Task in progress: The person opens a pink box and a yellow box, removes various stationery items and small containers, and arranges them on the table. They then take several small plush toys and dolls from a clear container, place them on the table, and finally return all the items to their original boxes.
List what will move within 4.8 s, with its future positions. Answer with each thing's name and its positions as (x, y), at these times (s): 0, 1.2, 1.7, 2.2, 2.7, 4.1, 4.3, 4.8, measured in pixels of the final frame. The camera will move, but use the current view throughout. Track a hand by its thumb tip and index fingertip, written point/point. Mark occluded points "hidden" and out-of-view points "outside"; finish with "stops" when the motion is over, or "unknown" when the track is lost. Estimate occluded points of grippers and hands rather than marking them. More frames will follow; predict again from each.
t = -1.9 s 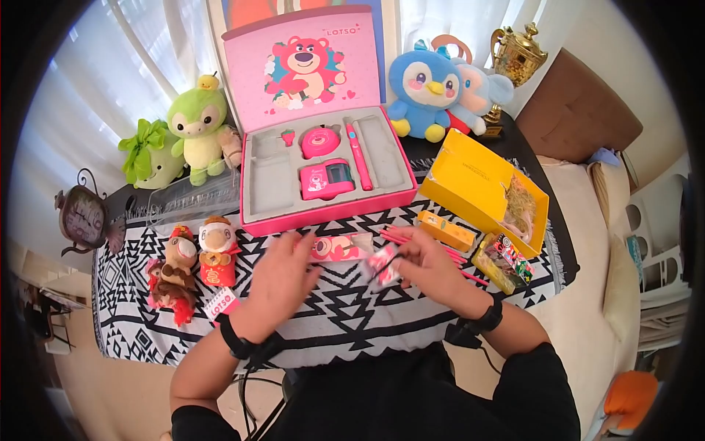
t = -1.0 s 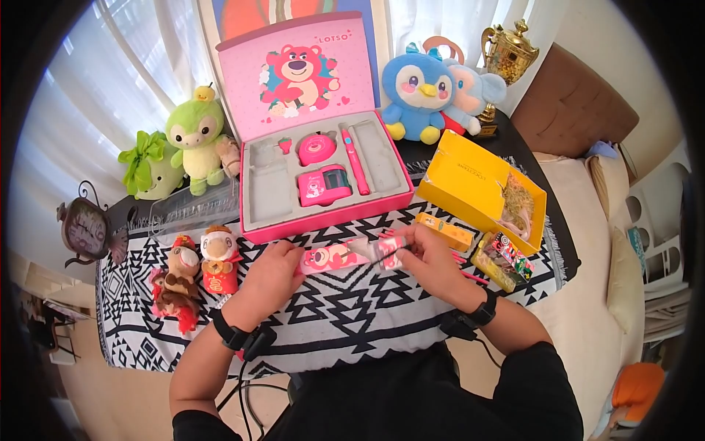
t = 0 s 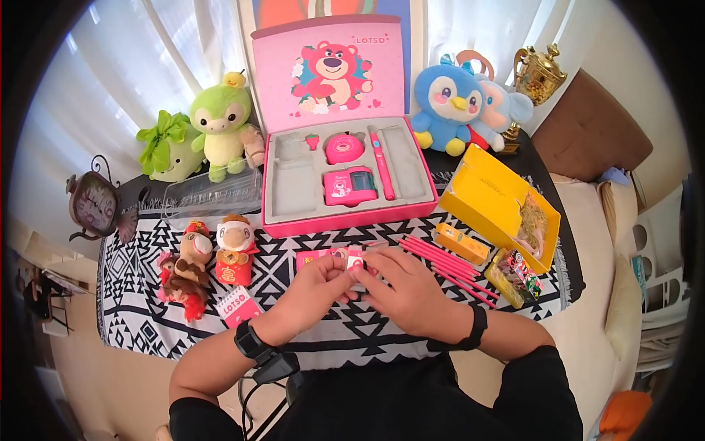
pair of small pink erasers: (352, 261) (283, 148) (283, 147) (288, 144) stops
Lotso spiral notepad: (238, 308) (238, 308) (238, 308) (249, 320) (277, 325) (294, 186) stops
pink Lotso pencil packet: (319, 259) (319, 259) (319, 259) (319, 259) (319, 259) (319, 259) (319, 259) (367, 264)
left hand: (356, 272)/(361, 269) (296, 254)/(294, 215) (294, 254)/(294, 215) (239, 315)/(224, 286) (262, 305)/(258, 295) (314, 282)/(309, 248) (319, 283)/(317, 245) (328, 287)/(331, 257)
right hand: (370, 296)/(360, 266) (296, 149)/(294, 149) (297, 156)/(296, 155) (320, 250)/(314, 237) (322, 339)/(289, 332) (391, 246)/(391, 236) (451, 280)/(456, 272) (478, 298)/(482, 292)

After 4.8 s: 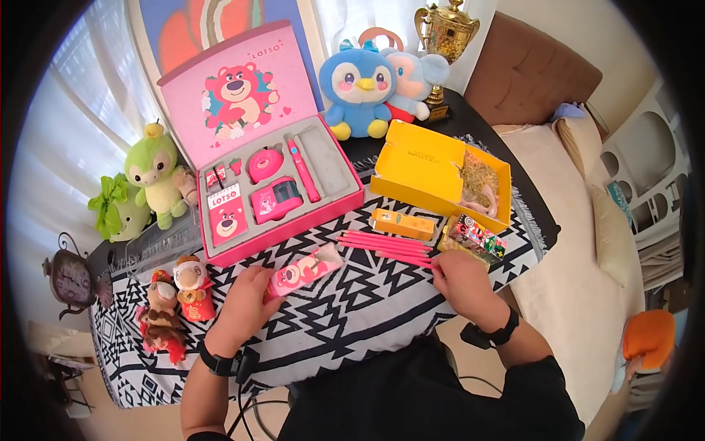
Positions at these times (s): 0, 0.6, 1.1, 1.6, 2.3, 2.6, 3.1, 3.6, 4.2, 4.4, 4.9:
pink Lotso pencil packet: (304, 271) (334, 295) (318, 293) (326, 299) (328, 295) (322, 296) (336, 305) (320, 301) (324, 304) (334, 307) (322, 303)
pink pencil: (401, 255) (401, 255) (409, 263) (377, 285) hidden hidden hidden hidden hidden hidden hidden
pink pencil: (383, 248) (383, 248) (383, 248) (383, 248) (383, 248) (390, 247) (379, 294) hidden hidden hidden hidden
pink pencil: (383, 244) (383, 244) (383, 244) (383, 244) (383, 244) (383, 244) (383, 244) (379, 247) (373, 281) (365, 294) hidden
left hand: (280, 301)/(274, 273) (312, 317)/(309, 288) (295, 315)/(289, 283) (304, 317)/(302, 287) (303, 316)/(299, 286) (299, 316)/(295, 285) (312, 322)/(310, 290) (299, 320)/(295, 290) (300, 322)/(297, 290) (308, 325)/(306, 293) (299, 324)/(296, 294)
right hand: (435, 275)/(437, 267) (360, 297)/(354, 264) (438, 272)/(439, 264) (406, 286)/(398, 270) (421, 266)/(418, 255) (428, 261)/(425, 251) (395, 295)/(393, 289) (411, 265)/(413, 253) (415, 277)/(409, 269) (385, 293)/(379, 287) (401, 263)/(404, 246)

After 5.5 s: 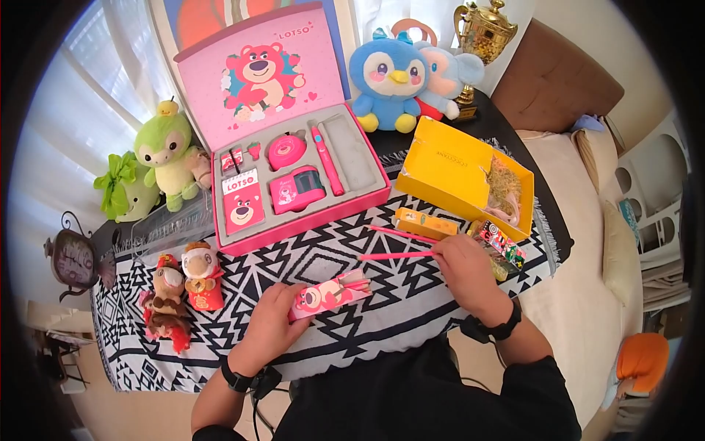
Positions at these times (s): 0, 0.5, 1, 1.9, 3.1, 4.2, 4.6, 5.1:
pink Lotso pencil packet: (329, 294) (353, 303) (351, 304) (325, 294) (333, 239) (340, 145) stops
pink pencil: (399, 256) (385, 290) hidden hidden hidden hidden hidden hidden
pink pencil: (404, 234) (404, 234) (404, 234) (393, 257) hidden hidden hidden hidden
left hand: (308, 320)/(305, 288) (328, 324)/(329, 291) (328, 325)/(326, 293) (306, 318)/(300, 287) (299, 268)/(289, 230) (308, 263)/(288, 211) (242, 271)/(218, 243) (214, 283)/(179, 264)
right hand: (438, 259)/(437, 250) (384, 296)/(377, 258) (378, 295)/(364, 271) (423, 264)/(416, 253) (397, 259)/(371, 242) (343, 189)/(345, 162) (347, 188)/(339, 160) (242, 261)/(227, 240)

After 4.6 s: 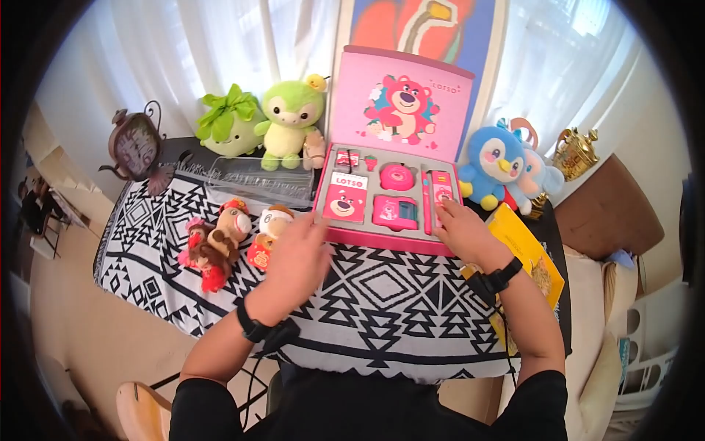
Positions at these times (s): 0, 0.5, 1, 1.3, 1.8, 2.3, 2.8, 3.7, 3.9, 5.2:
white and red horse plush: (270, 235) (279, 227) (263, 196) (268, 146) (284, 173) (291, 169) (291, 167) (295, 164) stops
brown horse plush: (229, 229) (229, 229) (229, 229) (231, 225) (235, 228) (221, 150) (262, 158) (268, 161) stops
small doll in pink dress: (193, 243) (193, 243) (193, 243) (193, 243) (193, 243) (193, 243) (193, 243) (193, 243) (192, 245) (214, 163)
small doll in red dress: (210, 268) (210, 268) (210, 268) (210, 268) (210, 268) (210, 268) (210, 268) (210, 268) (223, 245) (235, 168)
left hand: (328, 253)/(323, 219) (284, 249)/(260, 215) (273, 226)/(235, 178) (229, 212)/(217, 184) (239, 243)/(242, 213) (231, 157)/(223, 129) (265, 173)/(258, 144) (214, 184)/(212, 175) (199, 225)/(195, 216) (220, 164)/(215, 147)
right hand: (436, 231)/(437, 207) (337, 244)/(332, 220) (247, 212)/(251, 169) (259, 160)/(263, 119) (282, 181)/(282, 150) (288, 180)/(286, 150) (290, 178)/(289, 149) (268, 180)/(258, 153) (236, 233)/(239, 210) (238, 176)/(243, 154)

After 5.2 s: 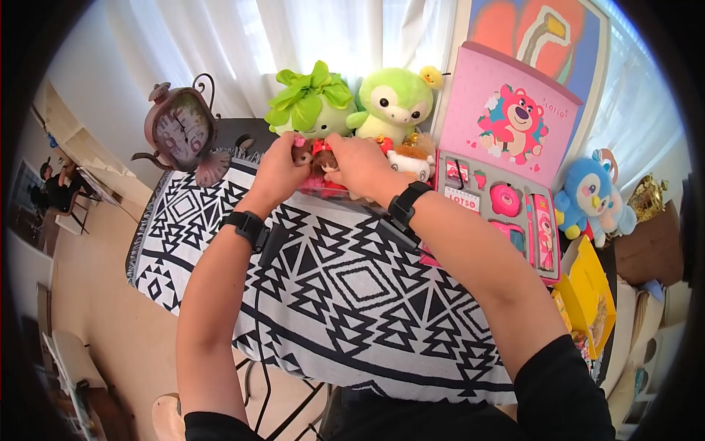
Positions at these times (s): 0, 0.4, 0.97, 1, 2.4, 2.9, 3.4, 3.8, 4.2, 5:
small doll in pink dress: (301, 161) (306, 170) (320, 166) (322, 165) hidden hidden hidden hidden hidden hidden
red and green patterned small box: (582, 347) (582, 347) (582, 347) (582, 347) (622, 324) (612, 305) (630, 320) stops
flat yellow floral packet: hidden hidden (568, 358) (568, 358) (568, 358) (568, 358) (571, 353) (573, 356) (601, 325) (605, 322)
left hand: (304, 161)/(296, 137) (308, 175)/(300, 156) (306, 173)/(307, 147) (305, 171)/(306, 144) (575, 308)/(586, 292) (579, 290)/(579, 282) (560, 326)/(573, 316) (574, 314)/(585, 301) (577, 289)/(579, 271) (577, 290)/(578, 273)
right hand: (328, 177)/(335, 151) (328, 178)/(338, 158) (373, 214)/(370, 192) (385, 233)/(381, 212) (610, 333)/(622, 323) (601, 314)/(610, 304) (569, 374)/(586, 355) (569, 380)/(588, 358) (598, 345)/(612, 330) (558, 335)/(564, 317)

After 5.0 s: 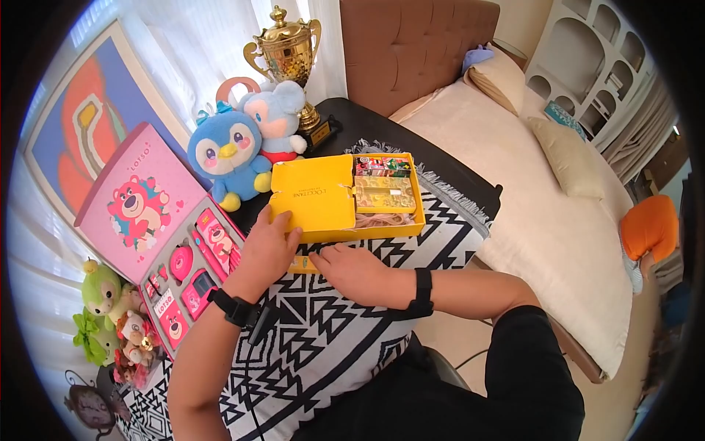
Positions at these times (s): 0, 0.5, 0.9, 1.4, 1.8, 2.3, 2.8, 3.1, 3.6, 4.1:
pink Lotso gift box: (161, 245) (161, 245) (161, 245) (161, 245) (161, 245) (161, 245) (161, 245) (161, 245) (174, 241) (166, 268)
yellow gift box: (346, 197) (346, 197) (346, 197) (344, 197) (341, 198) (330, 203) (321, 216) (312, 214) (305, 218) (279, 232)
slim orange carton: (308, 265) (391, 211) (380, 218) (388, 216) (388, 216) hidden hidden hidden hidden hidden
left hand: (296, 230)/(286, 212) (297, 230)/(287, 213) (290, 220)/(275, 198) (289, 208)/(277, 195) (288, 209)/(282, 195) (297, 215)/(282, 201) (294, 246)/(276, 218) (283, 250)/(263, 222) (95, 234)/(75, 212) (92, 287)/(86, 277)
right hand: (335, 278)/(319, 260) (425, 223)/(408, 203) (407, 220)/(397, 198) (400, 182)/(401, 164) (380, 179)/(379, 154) (357, 189)/(366, 171) (355, 204)/(345, 180) (351, 190)/(339, 176) (343, 245)/(325, 225) (287, 236)/(270, 206)

